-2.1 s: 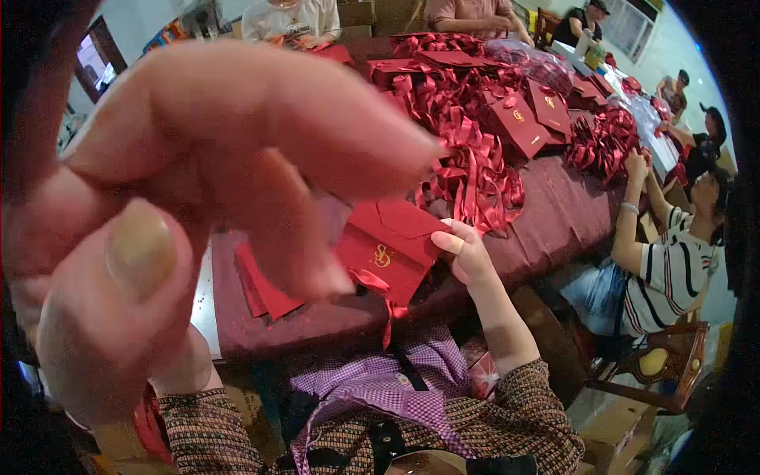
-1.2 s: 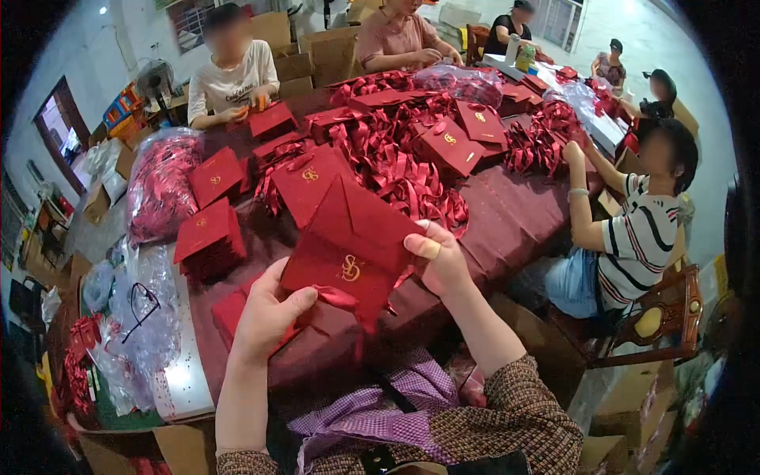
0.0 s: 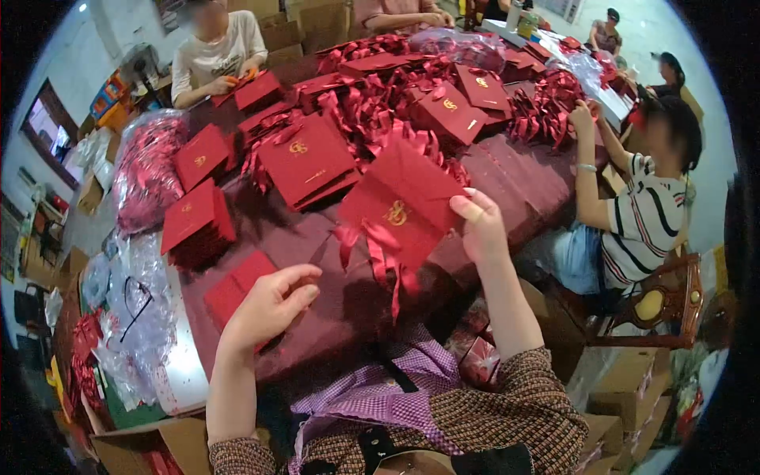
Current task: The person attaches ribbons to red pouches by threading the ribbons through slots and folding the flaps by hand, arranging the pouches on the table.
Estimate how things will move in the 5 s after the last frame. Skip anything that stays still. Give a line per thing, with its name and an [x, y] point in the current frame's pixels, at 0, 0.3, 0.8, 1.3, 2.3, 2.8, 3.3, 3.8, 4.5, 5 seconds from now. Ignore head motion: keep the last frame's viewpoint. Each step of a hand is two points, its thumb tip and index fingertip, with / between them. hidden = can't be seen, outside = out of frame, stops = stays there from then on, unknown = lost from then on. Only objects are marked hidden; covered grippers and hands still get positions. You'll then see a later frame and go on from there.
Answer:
red paper pouch with gold logo: [400, 204] [398, 212] [394, 227] [384, 235] [316, 289] [249, 129] [307, 150] [312, 161] [302, 159] [284, 165]
left hand: [314, 290]/[317, 277] [324, 316]/[326, 292] [326, 337]/[328, 311] [325, 343]/[326, 317] [266, 331]/[269, 308] [201, 179]/[218, 137] [270, 152]/[264, 170] [298, 158]/[284, 171] [285, 154]/[287, 155] [263, 166]/[274, 164]
right hand: [457, 199]/[453, 186] [455, 205]/[447, 195] [453, 217]/[445, 205] [442, 220]/[432, 211] [399, 264]/[384, 237] [299, 90]/[295, 92] [333, 142]/[330, 130] [329, 150]/[347, 146] [320, 155]/[334, 156] [334, 134]/[334, 133]

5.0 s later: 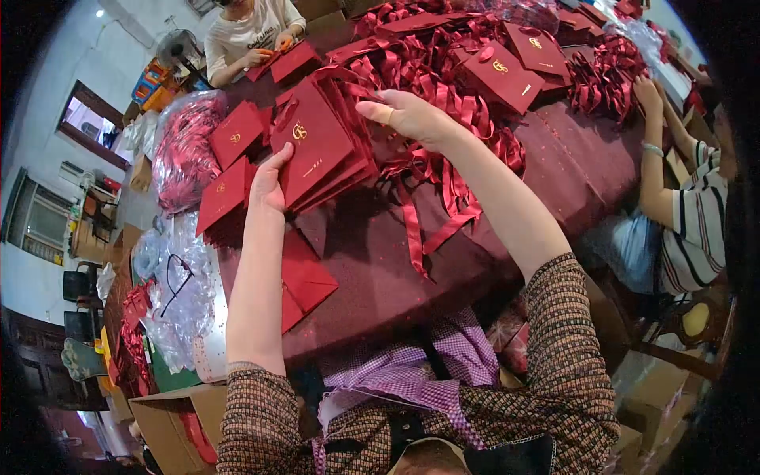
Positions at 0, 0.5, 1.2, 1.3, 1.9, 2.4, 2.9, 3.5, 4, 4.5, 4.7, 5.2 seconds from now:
red paper pouch with gold logo: [309, 142] [305, 159] [339, 209] [340, 208] [328, 138] [352, 140] [352, 144] [333, 139] stops
stack of red pouches with ribbon handles: [324, 148] [325, 166] [334, 198] [334, 196] [332, 152] [358, 157] [359, 159] [343, 153] stops
red paper pouch with gold logo: [303, 279] [303, 279] [303, 279] [303, 279] [303, 279] [303, 279] [303, 279] [303, 279] [303, 279] [296, 279] [297, 279] [324, 288]
bunch of red satin ribbons: [457, 166] [457, 166] [457, 166] [457, 166] [457, 166] [457, 166] [457, 166] [473, 160] [455, 179] [484, 164] stops
left hand: [289, 144]/[304, 139] [282, 163]/[299, 155] [324, 213]/[305, 174] [332, 214]/[315, 177] [298, 127]/[307, 137] [357, 149]/[342, 122] [358, 145]/[339, 117] [289, 160]/[279, 139] [254, 278]/[244, 291] [269, 277]/[253, 283] [268, 270]/[257, 275] [291, 267]/[285, 257]
right hand: [358, 106]/[364, 103] [373, 70]/[370, 78] [359, 196]/[359, 141] [356, 191]/[359, 140] [321, 112]/[325, 107] [350, 125]/[363, 122] [417, 233]/[390, 230] [413, 160]/[403, 134] [457, 189]/[429, 174] [401, 275]/[405, 268] [372, 251]/[371, 244] [319, 258]/[315, 249]

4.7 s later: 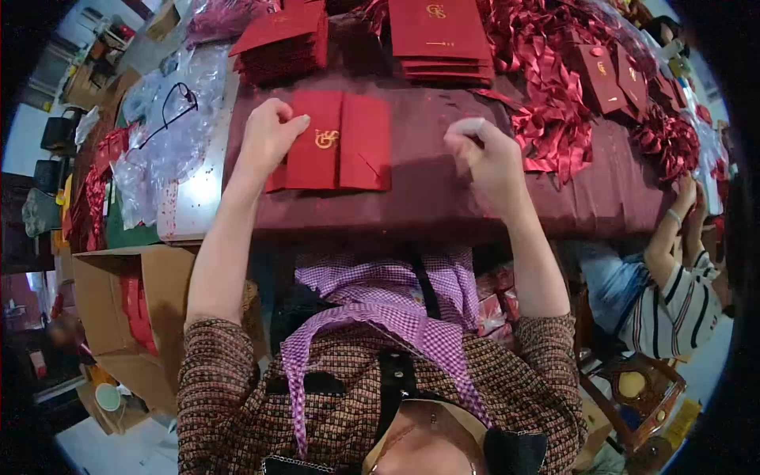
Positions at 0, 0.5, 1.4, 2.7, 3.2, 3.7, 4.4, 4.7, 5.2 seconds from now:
red paper pouch with gold logo: [338, 140] [376, 156] [411, 158] [435, 171] [446, 178] [443, 189] [442, 183] [413, 140] [383, 125]
red satin ribbon: hidden [493, 131] [495, 129] [506, 134] [534, 141] [530, 149] [405, 125] [393, 105] [419, 86]
left hand: [302, 120]/[285, 121] [343, 121]/[338, 108] [379, 117]/[378, 108] [372, 126]/[379, 122] [380, 133]/[381, 133] [386, 145]/[389, 139] [378, 164]/[371, 151] [336, 129]/[327, 132] [317, 115]/[308, 125]
right hand: [452, 141]/[453, 134] [389, 122]/[386, 112] [400, 116]/[409, 112] [405, 125]/[410, 117] [411, 135]/[400, 109] [408, 135]/[412, 124] [413, 111]/[421, 110] [416, 121]/[421, 91] [499, 91]/[475, 80]

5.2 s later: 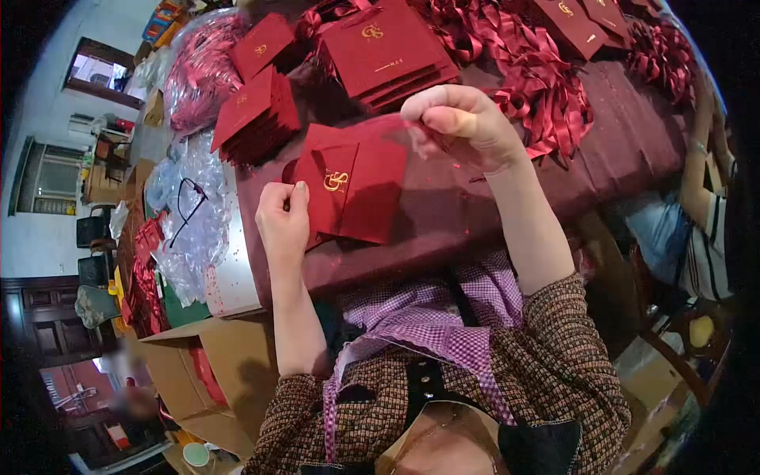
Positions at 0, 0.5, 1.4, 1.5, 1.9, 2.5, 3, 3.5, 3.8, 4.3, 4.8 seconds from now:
red paper pouch with gold logo: [350, 184] [359, 168] [350, 166] [350, 168] [342, 162] [359, 183] [377, 308] [364, 295] [377, 283] [352, 202] [367, 195]
red satin ribbon: [368, 133] [344, 140] [338, 142] [337, 142] [330, 147] [341, 173] [352, 285] [344, 253] [375, 252] hidden hidden
red satin ribbon: hidden hidden hidden hidden hidden hidden hidden hidden hidden [474, 171] [430, 151]
left hand: [299, 186]/[295, 198] [313, 189]/[314, 181] [323, 205]/[326, 183] [323, 206]/[325, 185] [318, 214]/[319, 195] [325, 240]/[326, 231] [331, 282]/[337, 274] [285, 222]/[304, 211] [341, 242]/[336, 226] [296, 196]/[296, 195] [321, 187]/[313, 181]
right hand: [433, 114]/[406, 113] [380, 163]/[375, 153] [349, 199]/[351, 191] [348, 200]/[352, 193] [341, 212]/[344, 204] [356, 236]/[362, 232] [348, 281]/[350, 266] [341, 259]/[355, 246] [343, 235]/[355, 226] [494, 183]/[485, 159] [430, 157]/[424, 138]

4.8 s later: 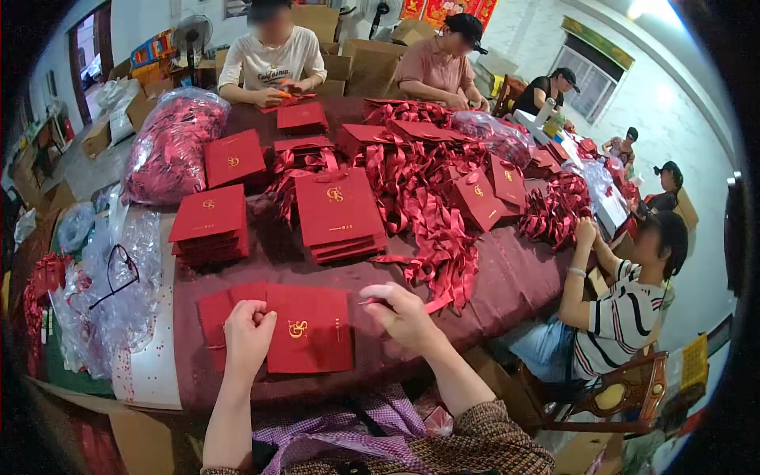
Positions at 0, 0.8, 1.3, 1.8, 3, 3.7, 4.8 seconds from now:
red paper pouch with gold logo: [308, 329] [314, 322] [311, 323] [299, 315] [317, 320] [311, 318] [325, 325]
red satin ribbon: [370, 303] hidden hidden hidden [390, 315] [346, 325] [360, 324]
left hand: [270, 314]/[262, 307] [283, 295]/[278, 289] [276, 292]/[274, 287] [273, 293]/[276, 281] [284, 299]/[287, 284] [280, 295]/[281, 281] [292, 300]/[296, 291]
right hand: [369, 307]/[367, 293] [298, 283]/[300, 276] [301, 283]/[304, 281] [300, 288]/[303, 285] [303, 293]/[307, 293] [304, 292]/[308, 293] [309, 300]/[317, 299]

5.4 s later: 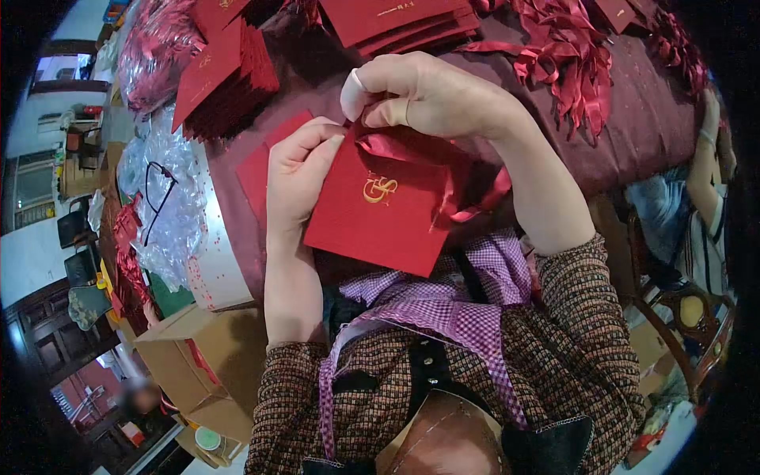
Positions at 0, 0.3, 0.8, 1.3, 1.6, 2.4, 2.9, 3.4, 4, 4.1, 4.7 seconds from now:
red paper pouch with gold logo: [382, 199] [386, 186] [360, 168] [300, 152] [305, 151] [335, 149] [347, 138] [351, 130] [367, 125] [372, 123] [362, 123]
red satin ribbon: [422, 154] [399, 136] [399, 139] [316, 126] [311, 99] [309, 115] [321, 98] [327, 91] [345, 83] [348, 82] [337, 80]
left hand: [337, 137]/[345, 138] [256, 113]/[256, 103] [294, 162]/[287, 165] [250, 171]/[243, 180] [252, 170]/[250, 182] [287, 181]/[284, 155] [299, 170]/[293, 145] [302, 161]/[296, 136] [318, 155]/[317, 135] [323, 156]/[322, 138] [317, 168]/[319, 141]
right hand: [373, 123]/[360, 116] [384, 110]/[374, 102] [362, 102]/[350, 69] [373, 120]/[374, 109] [415, 62]/[361, 76] [336, 164]/[328, 156] [338, 158]/[333, 144] [339, 152]/[339, 136] [349, 147]/[355, 142] stops

